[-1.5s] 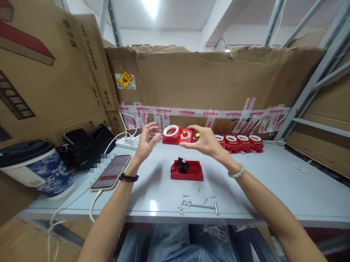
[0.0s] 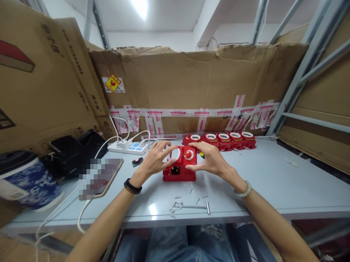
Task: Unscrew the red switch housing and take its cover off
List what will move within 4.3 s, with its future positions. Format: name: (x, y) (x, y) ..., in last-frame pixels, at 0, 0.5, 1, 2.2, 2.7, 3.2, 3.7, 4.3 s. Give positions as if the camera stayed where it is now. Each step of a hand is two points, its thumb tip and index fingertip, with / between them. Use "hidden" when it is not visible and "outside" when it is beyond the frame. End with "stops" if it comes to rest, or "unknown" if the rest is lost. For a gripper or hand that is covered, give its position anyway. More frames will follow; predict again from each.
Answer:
red switch housing cover: (183, 156) (185, 156) (185, 149) (184, 149) stops
white plastic ring: (175, 154) (177, 154) (179, 145) (176, 146) stops
yellow and black screwdriver: (202, 154) (203, 155) (203, 156) (223, 164) stops
left hand: (175, 158)/(177, 147) (181, 155)/(177, 152) (182, 142)/(178, 140) (179, 145)/(176, 141) (173, 143)/(169, 138) (178, 147)/(175, 140) (178, 149)/(177, 140) (179, 151)/(178, 138)
right hand: (188, 166)/(188, 145) (188, 167)/(190, 145) (188, 157)/(192, 140) (186, 157)/(191, 142) (187, 156)/(188, 142) (187, 157)/(190, 142) (187, 157)/(190, 140) (190, 155)/(189, 140)

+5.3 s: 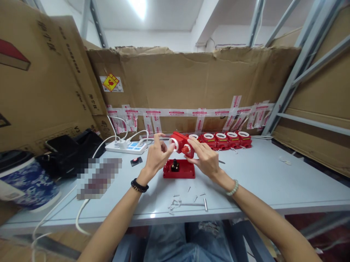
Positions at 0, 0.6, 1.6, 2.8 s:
white plastic ring: (174, 145) (173, 146) (175, 145) (141, 168)
yellow and black screwdriver: (220, 162) (219, 162) (220, 161) (200, 154)
left hand: (173, 144)/(167, 138) (174, 143)/(169, 146) (172, 143)/(170, 141) (155, 152)/(152, 147)

